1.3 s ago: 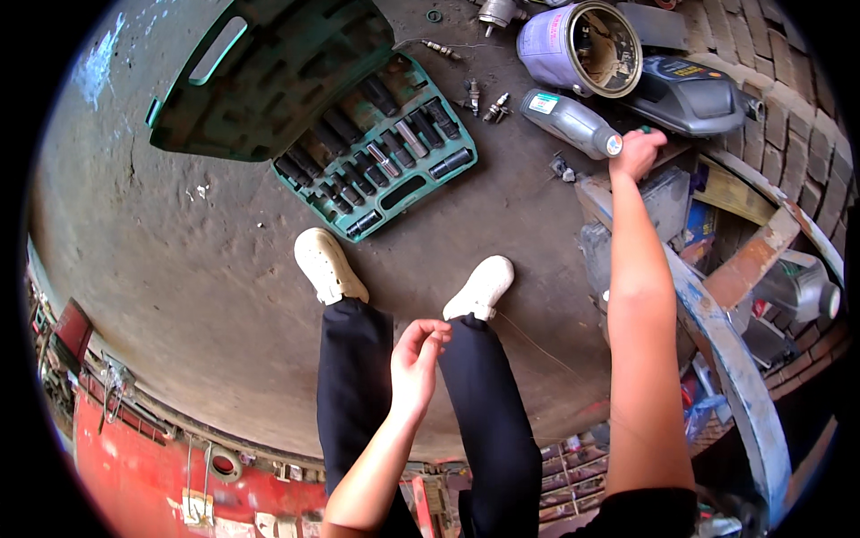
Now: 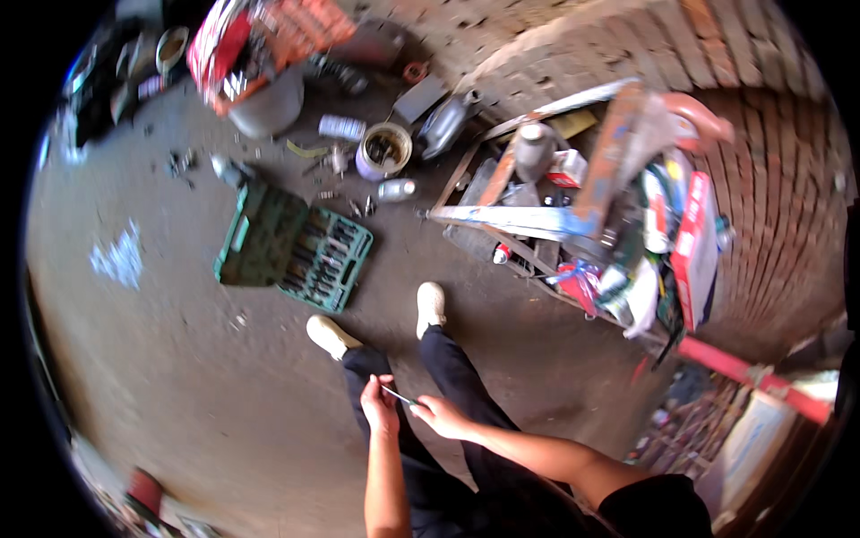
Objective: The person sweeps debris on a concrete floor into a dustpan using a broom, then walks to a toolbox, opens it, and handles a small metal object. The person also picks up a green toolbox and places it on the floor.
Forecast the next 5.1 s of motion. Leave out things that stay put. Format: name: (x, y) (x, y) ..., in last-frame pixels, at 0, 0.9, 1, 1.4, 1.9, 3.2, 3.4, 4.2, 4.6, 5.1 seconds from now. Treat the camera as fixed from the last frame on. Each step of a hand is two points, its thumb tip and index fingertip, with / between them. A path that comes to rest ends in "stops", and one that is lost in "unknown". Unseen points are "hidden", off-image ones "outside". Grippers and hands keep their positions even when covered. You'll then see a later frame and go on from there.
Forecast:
green-handled screwdriver: (408, 401) (617, 364) (629, 362) (658, 344) (654, 302) (645, 220) (614, 174) hidden hidden hidden
white and orange tube: hidden (654, 205) (654, 205) (654, 205) (654, 205) (640, 204) (609, 211) (657, 185) (640, 155) (635, 150)
bunch of pliers and wrenches: hidden hidden hidden hidden (665, 239) (665, 239) (665, 239) (665, 239) (665, 239) (621, 228)
left hand: (369, 377)/(385, 380) (526, 263)/(506, 254) (513, 252)/(494, 245) (544, 264)/(521, 252) (632, 318)/(626, 309) (602, 219)/(581, 190) (608, 220)/(583, 193) (585, 248)/(569, 216) (594, 230)/(586, 200) (571, 230)/(555, 202)
right hand: (413, 409)/(420, 411) (614, 374)/(602, 377) (628, 368)/(617, 371) (656, 345)/(649, 348) (656, 297)/(642, 300) (648, 200)/(638, 200) (621, 152)/(610, 159) (653, 196)/(658, 177) (639, 167)/(648, 135) (568, 254)/(580, 249)

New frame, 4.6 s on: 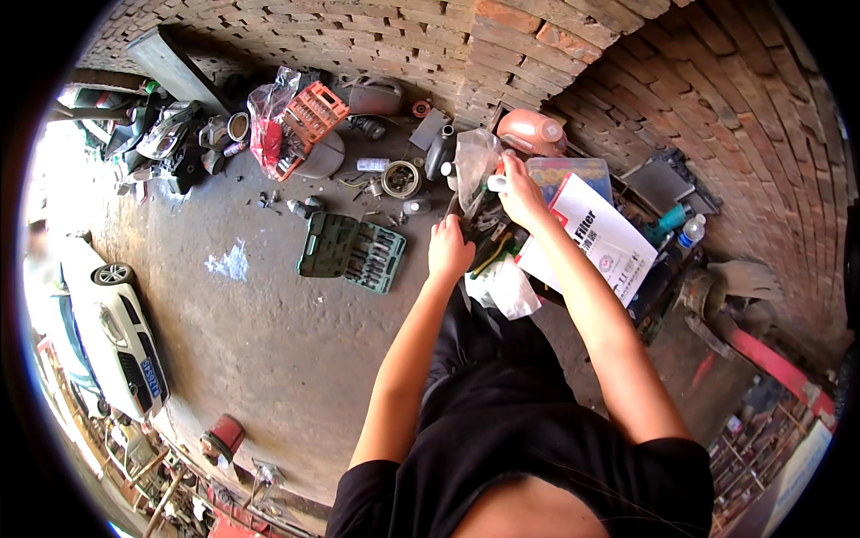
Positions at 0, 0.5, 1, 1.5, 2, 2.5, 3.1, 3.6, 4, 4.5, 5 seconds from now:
bunch of pliers and wrenches: (484, 243) (479, 239) (471, 254) (449, 271) (440, 274) (472, 270) (530, 278) (587, 289) (586, 292) (576, 288) (574, 305)
small metal tool bit: hidden hidden hidden hidden hidden hidden hidden hidden hidden (453, 248) (486, 273)
left hand: (465, 241)/(456, 221) (461, 240)/(448, 223) (450, 263)/(451, 257) (429, 277)/(440, 267) (428, 278)/(428, 271) (456, 276)/(454, 270) (494, 273)/(488, 273) (505, 220)/(490, 203) (461, 245)/(456, 241) (452, 258)/(446, 260) (481, 290)/(485, 281)
right hand: (505, 185)/(508, 155) (468, 257)/(493, 251) (479, 261)/(483, 262) (455, 302)/(457, 298) (433, 302)/(437, 288) (455, 303)/(459, 284) (519, 305)/(514, 286) (573, 318)/(561, 292) (579, 320)/(570, 293) (572, 313)/(565, 286) (553, 332)/(545, 306)

